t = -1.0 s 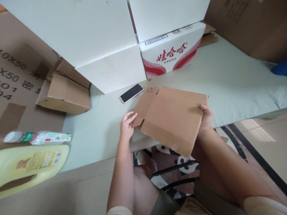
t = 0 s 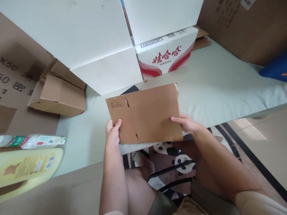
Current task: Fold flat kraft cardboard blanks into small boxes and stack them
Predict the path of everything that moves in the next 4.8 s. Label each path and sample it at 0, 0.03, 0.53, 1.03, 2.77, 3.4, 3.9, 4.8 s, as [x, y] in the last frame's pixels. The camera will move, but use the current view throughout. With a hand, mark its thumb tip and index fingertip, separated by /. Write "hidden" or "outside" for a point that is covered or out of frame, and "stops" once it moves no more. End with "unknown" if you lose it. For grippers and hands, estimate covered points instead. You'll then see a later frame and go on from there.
small kraft cardboard box: [146, 115] [146, 115] [157, 122] [268, 78] hidden hidden hidden hidden
small kraft cardboard box: [58, 97] [58, 97] [58, 97] [58, 97] [58, 97] [62, 101] [94, 110] [158, 117]
white utility knife: [169, 96] [169, 96] [169, 96] [169, 96] [141, 107] [40, 104] [85, 115] [190, 112]
left hand: [122, 118]/[120, 117] [122, 118]/[120, 117] [132, 121]/[130, 119] [136, 119]/[136, 120] [107, 128]/[109, 130] [92, 127]/[97, 130] [68, 141]/[65, 137] [123, 113]/[127, 109]
right hand: [170, 118]/[166, 117] [169, 119]/[166, 117] [179, 121]/[177, 120] [242, 104]/[254, 113] [143, 113]/[145, 110] [30, 91]/[47, 104] [78, 114]/[87, 113] [174, 114]/[167, 110]

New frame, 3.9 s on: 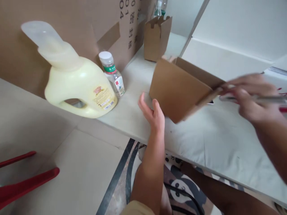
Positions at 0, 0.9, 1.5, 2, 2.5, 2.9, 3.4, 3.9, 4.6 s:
small kraft cardboard box: [183, 88] [227, 141] [211, 111] [220, 131] [215, 132] [215, 132] [217, 131] [234, 138] [230, 136]
white utility knife: [256, 99] outside outside outside outside [264, 143] outside outside outside
left hand: [154, 99]/[147, 92] [235, 118]/[232, 116] [208, 111]/[204, 112] [218, 131]/[207, 131] [236, 128]/[229, 119] [236, 128]/[228, 118] [238, 129]/[228, 118] [260, 142]/[241, 128] [257, 140]/[242, 129]
right hand: [231, 89]/[224, 94] [280, 160]/[267, 148] [280, 165]/[269, 144] outside outside [262, 147]/[262, 146] [274, 147]/[274, 146] unknown

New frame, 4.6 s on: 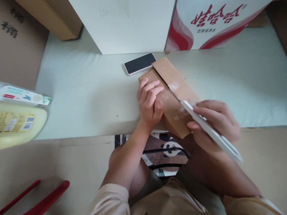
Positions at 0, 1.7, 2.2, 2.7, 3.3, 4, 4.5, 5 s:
small kraft cardboard box: [171, 97] [168, 97] [157, 100] [159, 95] [162, 91] [161, 88] [164, 91] [149, 98]
white utility knife: [209, 129] [255, 145] [193, 96] [193, 101] stops
left hand: [161, 100]/[163, 89] [157, 102]/[159, 91] [147, 100]/[150, 91] unknown
right hand: [190, 125]/[191, 111] outside/[250, 139] [191, 105]/[187, 94] [186, 112]/[180, 101] [186, 116]/[200, 87] [185, 107]/[198, 90] [207, 100]/[199, 97] [203, 103]/[204, 90]

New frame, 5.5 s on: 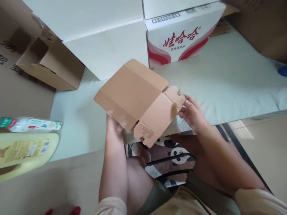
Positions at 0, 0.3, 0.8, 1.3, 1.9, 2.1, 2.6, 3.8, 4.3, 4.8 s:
small kraft cardboard box: [139, 102] [142, 101] [152, 98] outside [226, 32] stops
left hand: [115, 102]/[120, 105] [104, 103]/[115, 102] [115, 105]/[121, 105] [119, 102]/[126, 103] [121, 107]/[123, 107] [121, 114]/[118, 113] [106, 119]/[104, 119] [145, 121]/[147, 121] stops
right hand: [183, 101]/[180, 97] [177, 105]/[179, 106] [189, 115]/[186, 117] [227, 95]/[224, 94] [200, 103]/[197, 97] [201, 104]/[198, 98] [200, 106]/[197, 99] outside outside [171, 210]/[166, 201]

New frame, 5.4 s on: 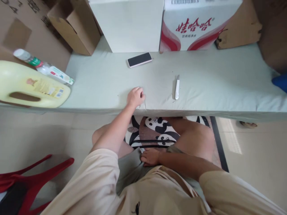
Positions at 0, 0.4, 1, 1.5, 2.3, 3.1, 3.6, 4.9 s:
small kraft cardboard box: [75, 27] [75, 27] [75, 27] [74, 32] [156, 86] [166, 83] [168, 83] [160, 70]
left hand: [142, 96]/[143, 96] [143, 94]/[143, 95] [118, 89]/[118, 90] [117, 84]/[116, 85] [124, 83]/[139, 80] [137, 85]/[147, 84] [148, 92]/[147, 91] [126, 78]/[142, 75]
right hand: [144, 168]/[142, 162] [140, 145]/[139, 144] [96, 64]/[95, 65] [71, 41]/[74, 40] [180, 86]/[180, 77] [194, 86]/[191, 74] unknown

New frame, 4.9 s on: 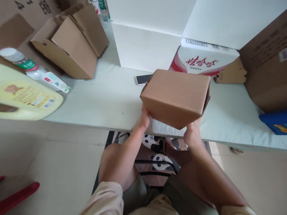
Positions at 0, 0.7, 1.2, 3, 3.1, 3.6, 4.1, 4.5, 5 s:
small kraft cardboard box: [176, 97] [178, 104] [188, 108] [185, 107] [184, 107] [177, 104] [175, 96] [179, 101] [184, 112]
white utility knife: hidden hidden [182, 109] [222, 116] [215, 114] hidden hidden hidden hidden
left hand: [143, 101]/[156, 97] [155, 106]/[155, 98] [161, 111]/[169, 107] [163, 112]/[162, 109] [162, 112]/[161, 109] [151, 102]/[146, 99] [141, 97]/[139, 94] [141, 100]/[138, 96] unknown

